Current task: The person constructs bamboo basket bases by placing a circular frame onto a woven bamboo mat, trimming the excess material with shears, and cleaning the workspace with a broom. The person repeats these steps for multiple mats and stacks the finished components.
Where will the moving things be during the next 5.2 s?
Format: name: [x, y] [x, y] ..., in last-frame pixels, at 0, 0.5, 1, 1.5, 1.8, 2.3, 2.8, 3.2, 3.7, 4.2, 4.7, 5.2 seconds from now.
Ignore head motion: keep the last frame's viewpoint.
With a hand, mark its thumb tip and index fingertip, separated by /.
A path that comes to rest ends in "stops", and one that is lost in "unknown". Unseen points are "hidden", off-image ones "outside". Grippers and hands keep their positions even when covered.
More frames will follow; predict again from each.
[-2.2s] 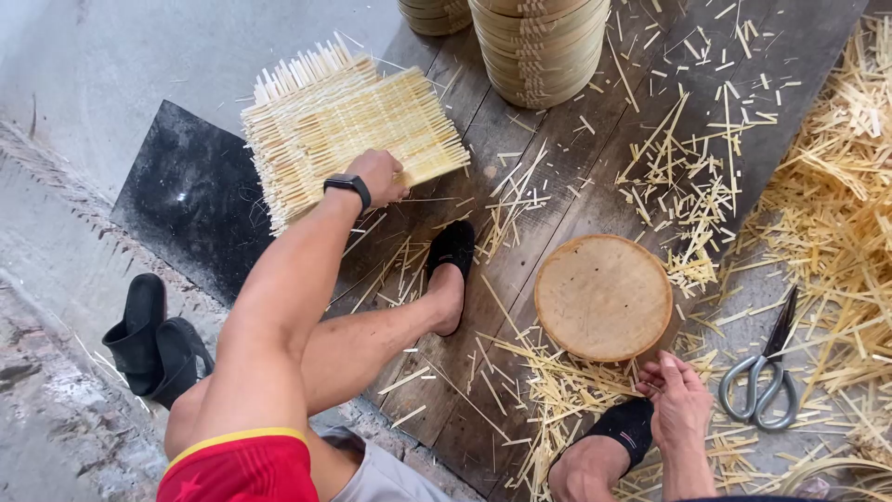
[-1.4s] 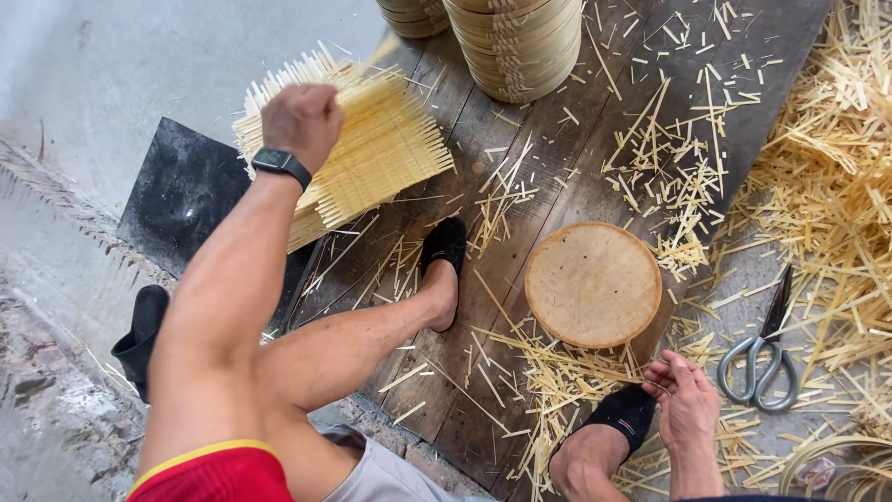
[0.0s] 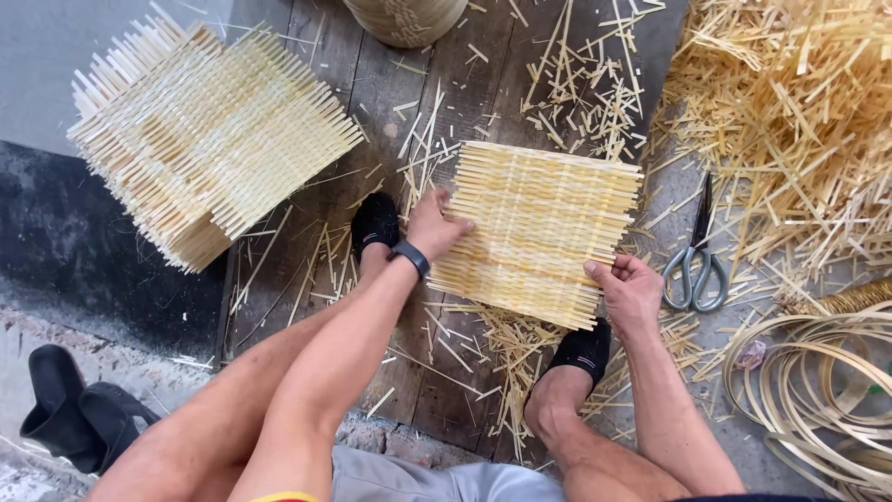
woven bamboo mat: [537, 233] [528, 225] [548, 215] stops
thin bamboo hoop: hidden hidden outside [836, 467] [764, 305] [653, 362] [611, 402] [616, 398] [578, 193] [575, 233] [576, 198] [543, 187]
left hand: [471, 224]/[447, 194] [505, 291]/[548, 249] [517, 296]/[563, 245] [578, 258]/[585, 197] [669, 252]/[690, 221] [594, 272]/[612, 276] [603, 226]/[592, 306] [591, 207]/[579, 288] [464, 138]/[490, 152] [467, 132]/[469, 167] [462, 129]/[468, 161] [473, 162]/[474, 163]
right hand: [590, 265]/[599, 256] [681, 293]/[698, 286] outside outside [850, 355]/[862, 362] [716, 288]/[724, 273] [604, 325]/[592, 310] [621, 299]/[608, 301] [643, 306]/[649, 297] [685, 150]/[674, 218] [717, 166]/[672, 209] [615, 203]/[631, 191]

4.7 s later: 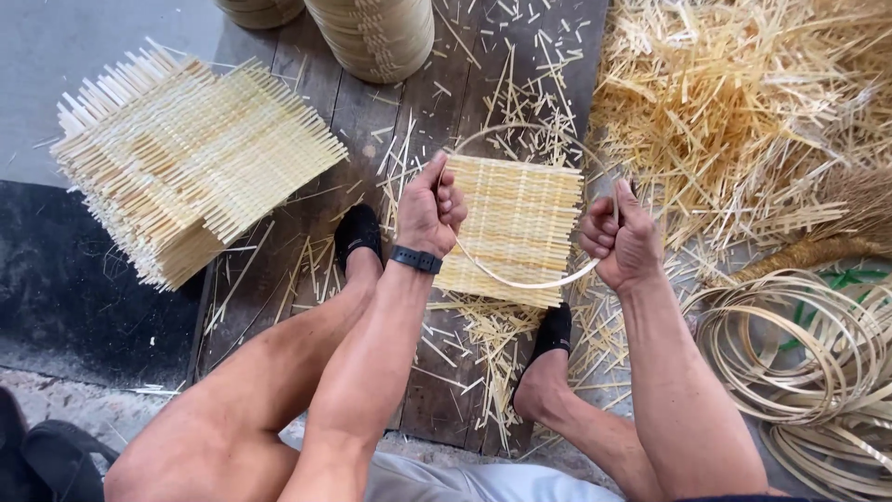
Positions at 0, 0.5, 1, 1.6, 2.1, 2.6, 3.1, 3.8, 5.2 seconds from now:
woven bamboo mat: [506, 230] [506, 230] [506, 230] [506, 230] [506, 230] [506, 230] [488, 230] [500, 228] [521, 224]
thin bamboo hoop: [531, 206] [496, 212] [494, 236] [493, 234] [496, 235] [492, 247] [487, 247] [496, 245] [496, 238]
metal shears: [627, 257] [627, 257] [627, 257] [627, 257] [627, 257] [627, 257] [627, 257] [627, 257] [597, 268]
left hand: [437, 153]/[443, 179] [435, 192]/[435, 193] [438, 227]/[436, 221] [438, 228]/[433, 218] [437, 223]/[438, 214] [435, 239]/[430, 232] [443, 225]/[436, 210] [498, 191]/[499, 193] [496, 273]/[466, 215]
right hand: [629, 180]/[602, 212] [555, 222]/[565, 214] [551, 237]/[557, 231] [548, 241]/[554, 236] [551, 240]/[557, 236] [546, 254]/[553, 249] [507, 269]/[526, 226] [510, 213]/[518, 189] [585, 307]/[599, 300]

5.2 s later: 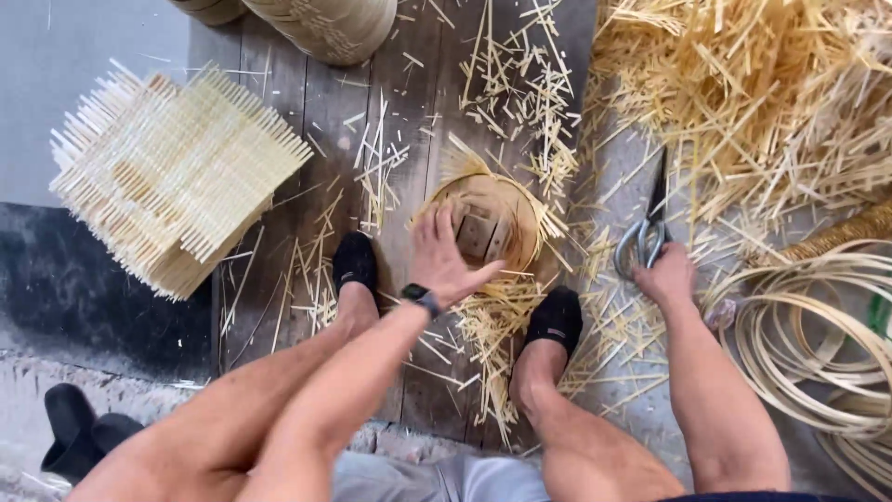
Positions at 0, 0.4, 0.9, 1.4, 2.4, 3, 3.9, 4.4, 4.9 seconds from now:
woven bamboo mat: [488, 223] [493, 234] [495, 245] [501, 244] [509, 244] [500, 245] [497, 249] [491, 242] [503, 246]
thin bamboo hoop: [485, 227] [492, 235] [497, 248] [501, 245] [509, 247] [500, 248] [497, 251] [491, 244] [503, 248]
round wooden mold with handle: [485, 229] [494, 235] [500, 248] [505, 248] [513, 248] [503, 247] [499, 251] [493, 244] [504, 249]
metal shears: [651, 223] [618, 280] [591, 255] [595, 243] [589, 237] [591, 240] [589, 237] [574, 229] [575, 229]
left hand: [492, 266]/[445, 208] [510, 268]/[479, 196] [512, 281]/[497, 203] [504, 287]/[521, 211] [501, 283]/[521, 212] [536, 275]/[500, 205] [495, 293]/[522, 267] [518, 268]/[471, 204] [500, 285]/[518, 212]
right hand: [637, 272]/[657, 261] [598, 305]/[627, 304] [605, 266]/[625, 256] [608, 260]/[634, 250] [602, 255]/[623, 246] [604, 254]/[628, 245] [597, 250]/[621, 242] [583, 258]/[613, 234] [592, 251]/[617, 233]

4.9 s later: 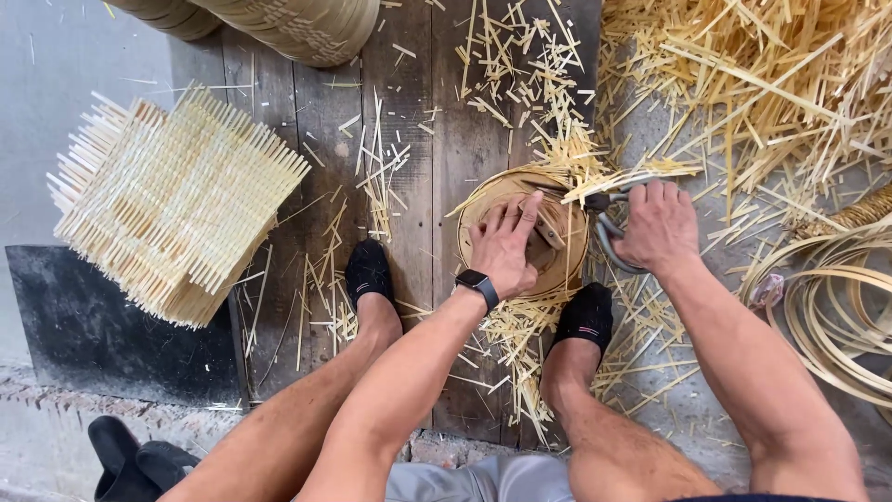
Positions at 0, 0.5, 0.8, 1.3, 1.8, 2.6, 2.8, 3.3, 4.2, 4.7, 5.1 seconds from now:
woven bamboo mat: [523, 231] [519, 235] [513, 238] [508, 242] [513, 242] [524, 252] [523, 250] [525, 252] [517, 222] [562, 220] [491, 246]
thin bamboo hoop: [523, 233] [519, 235] [513, 238] [508, 242] [513, 242] [524, 252] [523, 250] [525, 252] [517, 223] [564, 218] [491, 246]
round wooden mold with handle: [524, 234] [521, 237] [514, 240] [510, 244] [514, 244] [523, 253] [520, 253] [520, 248] [525, 231] [570, 254] [663, 255]
metal shears: [599, 204] [596, 201] [586, 200] [578, 207] [728, 181] [694, 188] stops
left hand: [522, 272]/[536, 192] [508, 272]/[548, 200] [539, 273]/[540, 203] [519, 293]/[545, 237] [517, 200]/[518, 175] [519, 176]/[512, 167] [466, 230]/[461, 229] [464, 231]/[459, 233] [480, 263]/[469, 236] [536, 257]/[533, 218] [443, 190]/[457, 200]
right hand: [619, 225]/[647, 203] [622, 219]/[648, 205] [610, 224]/[643, 197] [610, 236]/[638, 207] [684, 214]/[716, 226] [593, 241]/[596, 252] [656, 221]/[644, 215] [585, 253]/[580, 250] [594, 242]/[594, 231] [595, 245]/[569, 226] [676, 267]/[694, 246]

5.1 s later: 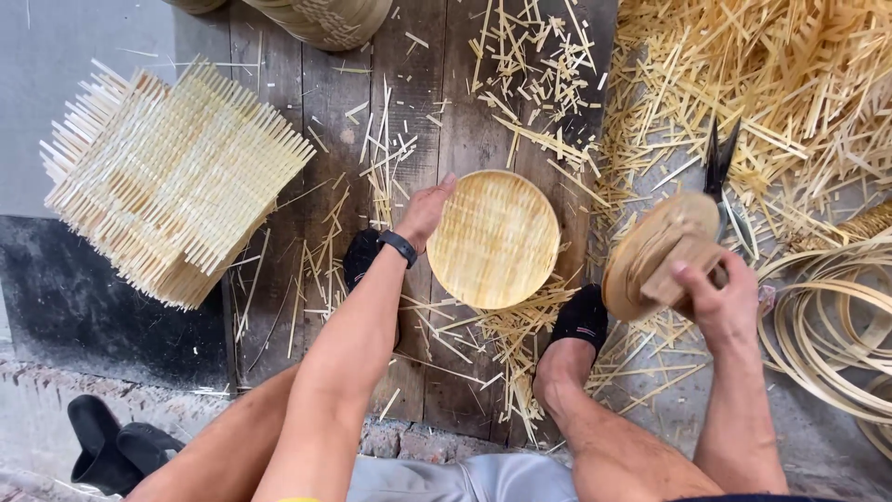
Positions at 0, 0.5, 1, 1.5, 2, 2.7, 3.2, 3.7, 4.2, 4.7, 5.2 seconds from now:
woven bamboo mat: [493, 238] [501, 240] [486, 253] [487, 238] outside outside outside stops
thin bamboo hoop: [493, 238] [501, 241] [486, 253] [487, 238] outside outside outside stops
round wooden mold with handle: [665, 258] [659, 309] [663, 308] [665, 304] [669, 297] [674, 291] [631, 240] [509, 213] [518, 230] stops
tall stack of round bamboo trays: [323, 22] [323, 22] [323, 22] [323, 22] [323, 22] [323, 22] [323, 22] [323, 22] outside outside outside
left hand: [449, 179]/[463, 190] [466, 171]/[475, 188] [494, 182]/[461, 205] [512, 309]/[522, 262] [316, 9]/outside outside [481, 169]/[479, 164] [412, 166]/[400, 150] [386, 54]/[295, 71] [395, 52]/[318, 83] [379, 44]/[328, 34]
right hand: [678, 269]/[695, 251] [641, 323]/[695, 290] [636, 321]/[694, 289] [636, 318]/[697, 288] [642, 305]/[705, 276] [647, 303]/[710, 271] [701, 256]/[682, 211] [568, 233]/[560, 240] unknown

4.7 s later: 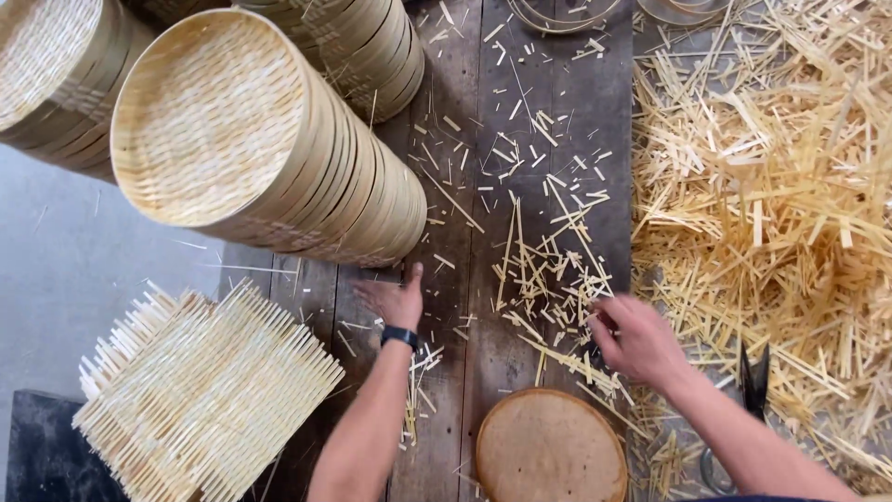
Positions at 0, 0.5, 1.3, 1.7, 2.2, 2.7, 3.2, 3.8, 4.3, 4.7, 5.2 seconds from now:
round wooden mold with handle: [551, 453] [551, 453] [551, 453] [551, 453] [551, 453] [551, 453] [551, 453] [551, 453] [551, 453] [547, 448] [539, 469]
tall stack of round bamboo trays: [286, 160] [273, 185] [248, 161] [367, 182] stops
left hand: [421, 263]/[346, 279] [409, 263]/[363, 245] [377, 232]/[305, 217] [392, 253]/[309, 249] outside outside outside outside outside [485, 439]/[468, 419] [504, 448]/[489, 421]
right hand: [594, 323]/[595, 308] [545, 254]/[555, 228] [545, 274]/[555, 244] [562, 299]/[573, 257] outside outside outside outside outside outside outside

